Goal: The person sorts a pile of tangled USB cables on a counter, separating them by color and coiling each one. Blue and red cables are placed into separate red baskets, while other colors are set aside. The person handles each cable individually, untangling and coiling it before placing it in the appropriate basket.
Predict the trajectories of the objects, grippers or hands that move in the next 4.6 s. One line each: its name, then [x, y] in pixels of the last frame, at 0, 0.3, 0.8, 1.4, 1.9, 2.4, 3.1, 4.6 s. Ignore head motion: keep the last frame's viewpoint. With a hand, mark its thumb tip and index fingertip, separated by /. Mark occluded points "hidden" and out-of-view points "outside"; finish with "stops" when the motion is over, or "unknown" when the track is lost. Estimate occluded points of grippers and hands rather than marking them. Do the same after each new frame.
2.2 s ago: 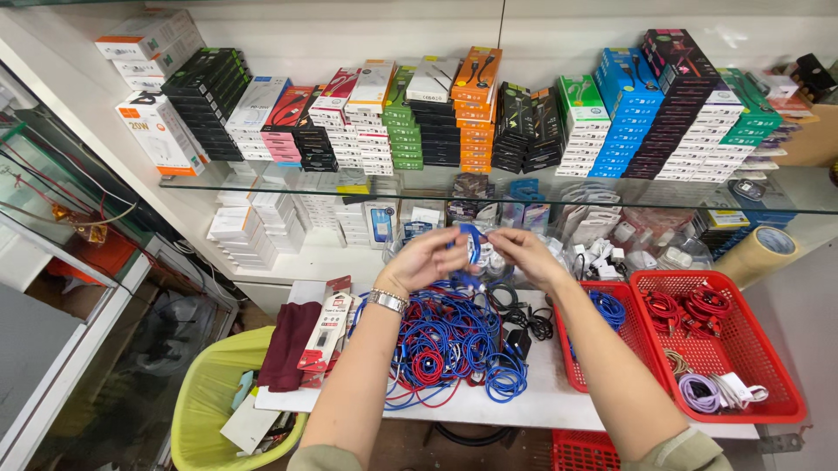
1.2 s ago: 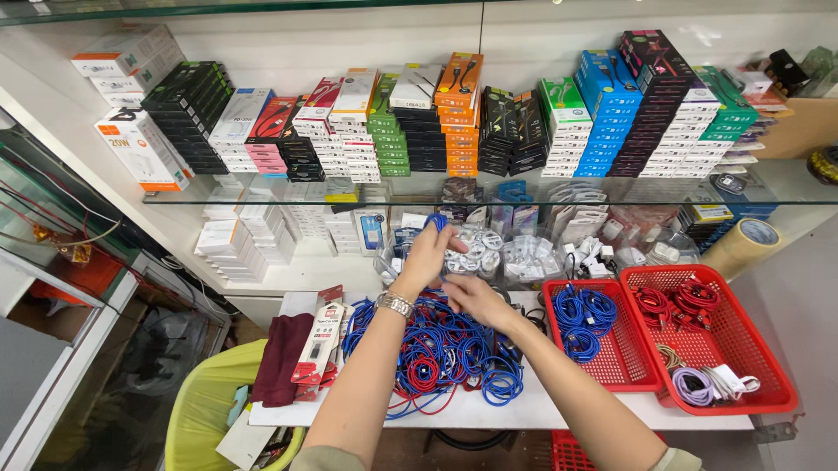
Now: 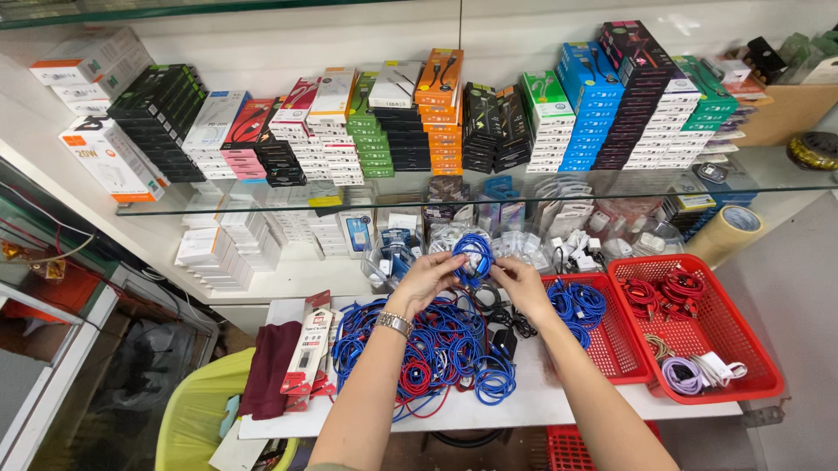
blue USB cable: [473, 256] [497, 267] [550, 287] [586, 313] [592, 291] [589, 287] [588, 298] [588, 298]
left hand: [459, 257]/[466, 258] [482, 267]/[487, 269] [536, 285]/[534, 288] [574, 320]/[569, 316] [577, 291]/[582, 280] [578, 301]/[584, 294] [443, 278]/[446, 275] [431, 318]/[425, 303]
right hand: [491, 268]/[488, 264] [515, 271]/[505, 266] [559, 287]/[546, 284] [587, 327]/[586, 317] [590, 304]/[592, 302] [585, 302]/[599, 310] [462, 280]/[462, 276] [464, 182]/[463, 176]

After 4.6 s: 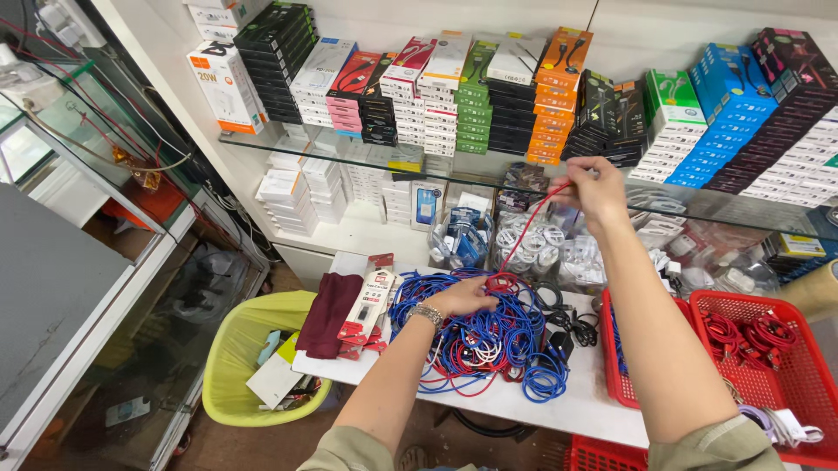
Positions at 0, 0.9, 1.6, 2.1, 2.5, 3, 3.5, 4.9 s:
red USB cable: [515, 249] [509, 238] [524, 241] [554, 215] [523, 207] [539, 199] [496, 248] [505, 238]
left hand: [495, 301]/[489, 285] [468, 287]/[471, 288] [482, 260]/[476, 250] [456, 292]/[437, 265] [489, 217]/[501, 224] [458, 279]/[446, 273] [489, 230]/[490, 237] [505, 236]/[504, 233]
right hand: [568, 171]/[566, 165] [517, 231]/[509, 245] [569, 214]/[568, 234] [596, 178]/[592, 193] [579, 202]/[563, 205] [577, 181]/[560, 185] [534, 287]/[527, 265] [523, 286]/[514, 279]

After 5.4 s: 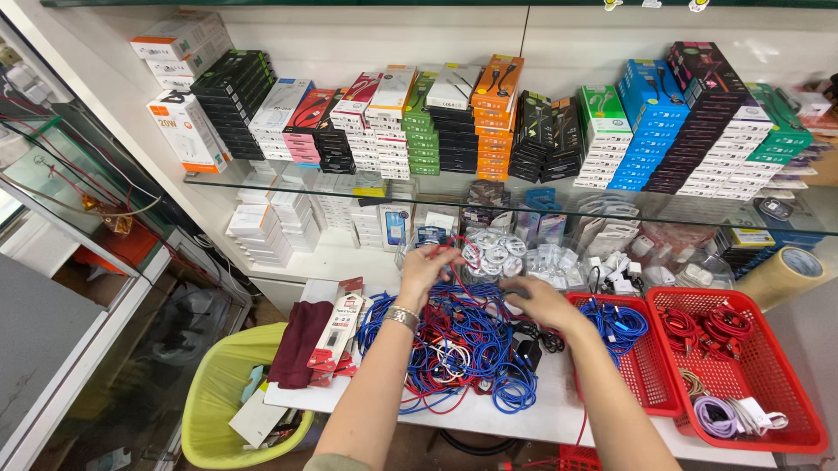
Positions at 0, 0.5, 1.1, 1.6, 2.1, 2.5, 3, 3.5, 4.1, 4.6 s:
red USB cable: [465, 254] [480, 257] [472, 257] [463, 248] [490, 249] [449, 251] [466, 264] [492, 274] [494, 284] [467, 298]
left hand: [455, 251]/[455, 251] [410, 232]/[426, 238] [456, 252]/[458, 270] [462, 205]/[477, 211] [472, 254]/[480, 280] [454, 238]/[463, 243] [456, 246]/[468, 250] [482, 263]/[487, 279] [482, 270]/[477, 291] [468, 289]/[464, 304]
right hand: [503, 298]/[498, 285] [550, 285]/[553, 275] [481, 248]/[476, 256] [450, 274]/[446, 287] [526, 221]/[517, 230] [461, 295]/[449, 305] [465, 292]/[458, 298] [514, 268]/[505, 274] [531, 269]/[522, 273] [485, 296]/[481, 296]

